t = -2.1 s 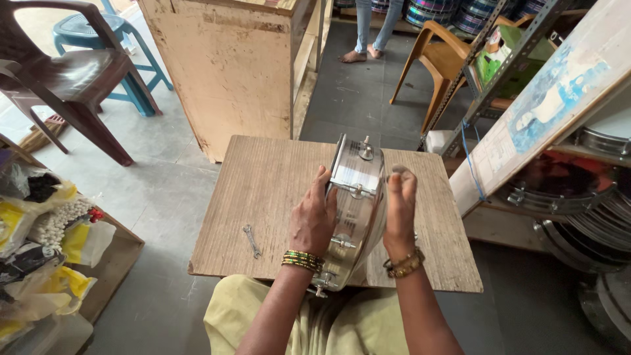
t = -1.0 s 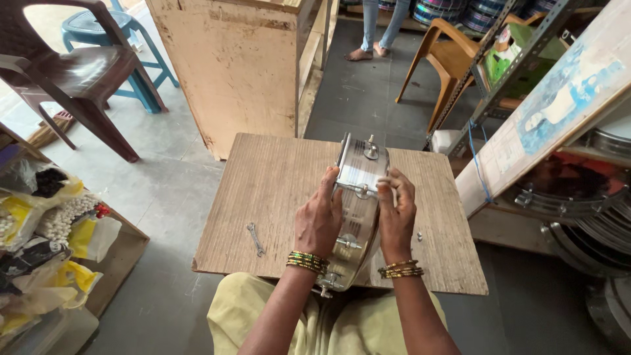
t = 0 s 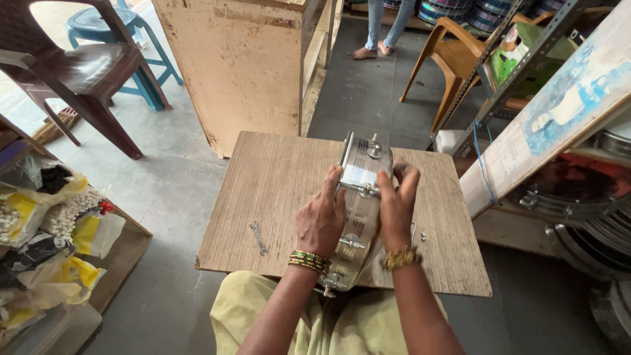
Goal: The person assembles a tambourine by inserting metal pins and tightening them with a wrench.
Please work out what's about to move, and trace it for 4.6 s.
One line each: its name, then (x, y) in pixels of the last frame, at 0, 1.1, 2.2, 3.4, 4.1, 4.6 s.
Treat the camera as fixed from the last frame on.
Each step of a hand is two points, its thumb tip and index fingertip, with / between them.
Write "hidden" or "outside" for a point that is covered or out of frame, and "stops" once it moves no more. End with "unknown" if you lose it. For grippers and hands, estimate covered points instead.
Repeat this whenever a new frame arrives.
right hand: (383, 177)/(394, 165) (376, 189)/(377, 188) (379, 196)/(382, 189) (378, 189)/(381, 188) stops

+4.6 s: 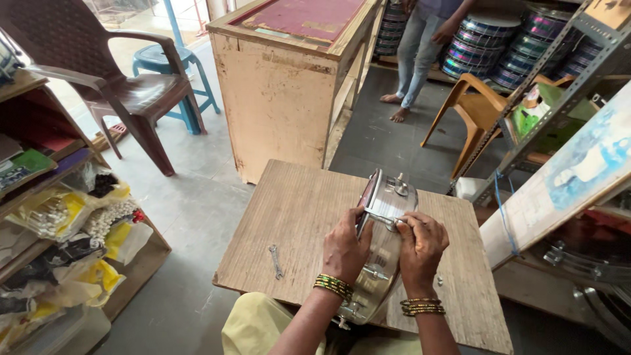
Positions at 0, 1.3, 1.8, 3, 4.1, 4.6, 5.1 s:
small metal nut: (397, 224) (406, 228) (400, 224) (408, 228) (412, 227) (409, 225) (399, 226)
left hand: (370, 222)/(360, 210) (378, 225)/(368, 213) (371, 223)/(362, 212) (378, 227)/(371, 210) (388, 232)/(375, 202) (382, 228)/(374, 198) (372, 229)/(363, 202)
right hand: (398, 223)/(403, 220) (379, 283)/(390, 277) (378, 278)/(384, 272) (389, 288)/(393, 277) (412, 230)/(417, 223) (406, 230)/(413, 220) (400, 227)/(405, 224)

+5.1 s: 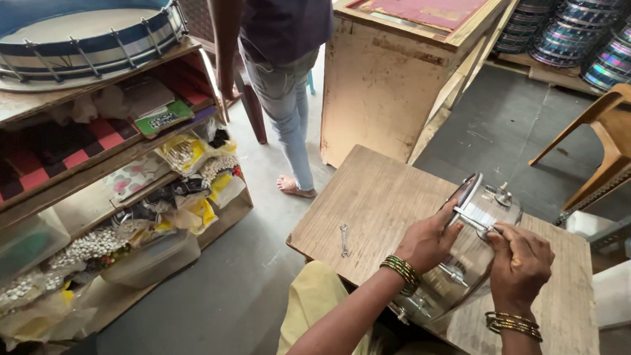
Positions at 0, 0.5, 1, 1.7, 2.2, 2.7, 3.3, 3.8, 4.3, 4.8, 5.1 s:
metal tambourine: (465, 248) (473, 259) (472, 275) (451, 272) (441, 279) (445, 261) (469, 237) (490, 242) (475, 247) (469, 261) (459, 259)
hooked metal pin: (513, 304) (513, 304) (513, 304) (513, 304) (513, 304) (513, 304) (513, 304) (511, 290) (579, 258) (489, 222) (469, 221)
small metal nut: (490, 233) (487, 253) (465, 288) (427, 310) (425, 331) (437, 311) (445, 275) (459, 280) (442, 282) hidden hidden
left hand: (460, 227)/(455, 199) (453, 248)/(451, 219) (493, 234)/(463, 204) (430, 235)/(420, 216) (421, 255)/(416, 236) (442, 245)/(437, 229) (452, 213)/(445, 202) (470, 220)/(468, 208) (460, 223)/(460, 201) (473, 239)/(472, 209) (476, 243)/(464, 214)
right hand: (492, 233)/(498, 232) (484, 256)/(492, 253) (466, 289)/(474, 282) (433, 300)/(417, 300) (449, 310)/(425, 301) (478, 287)/(463, 286) (514, 309)/(513, 307) (506, 301)/(511, 298) (562, 267)/(587, 249) (483, 229)/(489, 198) (479, 237)/(472, 205)

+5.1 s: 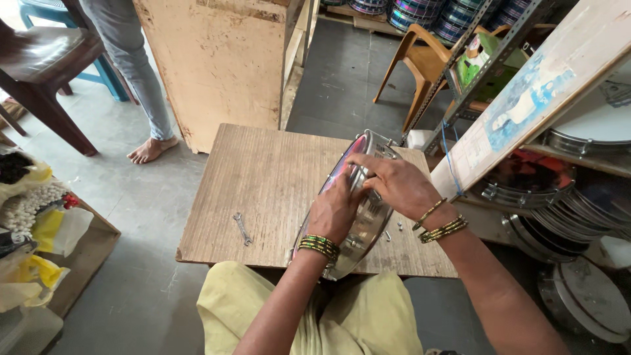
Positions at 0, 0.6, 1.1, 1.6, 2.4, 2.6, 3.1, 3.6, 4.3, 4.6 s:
metal tambourine: (355, 209) (357, 204) (364, 195) (362, 191) (357, 181) (356, 185) stops
hooked metal pin: (357, 176) (356, 176) (366, 173) (365, 167) (357, 156) (358, 157) (362, 162) stops
small metal nut: (399, 224) (399, 224) (399, 224) (399, 224) (409, 224) (405, 191) (370, 169) stops
small metal nut: hidden hidden (357, 232) (352, 225) (347, 213) (347, 213) (349, 213) stops
left hand: (364, 189)/(346, 166) (367, 188)/(346, 167) (359, 180)/(340, 164) (354, 174)/(333, 161) (335, 157)/(319, 153) (336, 157)/(325, 153) (342, 165)/(342, 154) stops
right hand: (366, 183)/(352, 155) (366, 183)/(367, 174) (381, 187)/(382, 178) (420, 211)/(419, 208) (408, 225)/(410, 223) (406, 197)/(405, 191) (369, 170)/(371, 160) (372, 173)/(373, 164) (373, 166)/(376, 165) (372, 171)/(377, 168)

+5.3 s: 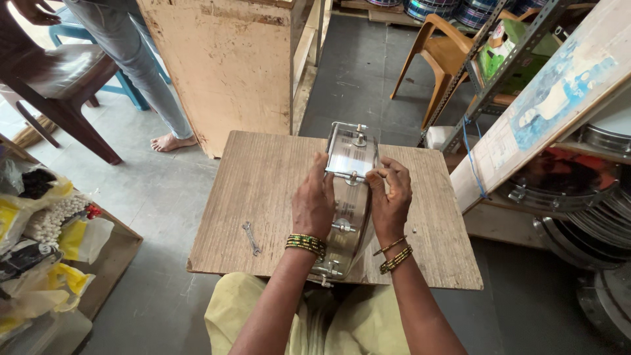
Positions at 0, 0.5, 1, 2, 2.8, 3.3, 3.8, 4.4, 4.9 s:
left hand: (330, 175)/(323, 156) (332, 178)/(330, 158) (334, 178)/(333, 159) (333, 180)/(321, 151) (335, 182)/(325, 151) stops
right hand: (368, 174)/(371, 173) (369, 174)/(374, 172) (372, 162)/(380, 157) (380, 172)/(381, 164) (379, 166)/(399, 149) (369, 182)/(372, 176) (369, 175)/(372, 177) (368, 179)/(372, 177) (373, 176)/(373, 175)

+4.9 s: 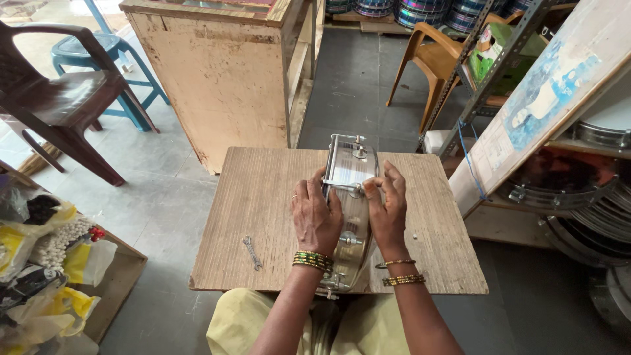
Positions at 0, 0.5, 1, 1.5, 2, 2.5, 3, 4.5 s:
hooked metal pin: (342, 184) (342, 184) (342, 186) (343, 185) (347, 186) (350, 187) (352, 187) (355, 184)
right hand: (367, 184)/(367, 182) (364, 188)/(366, 186) (362, 187)/(366, 186) (364, 189)/(366, 183) (364, 193)/(367, 185) (370, 193)/(373, 183) (359, 244)/(362, 236) (364, 240)/(362, 232)

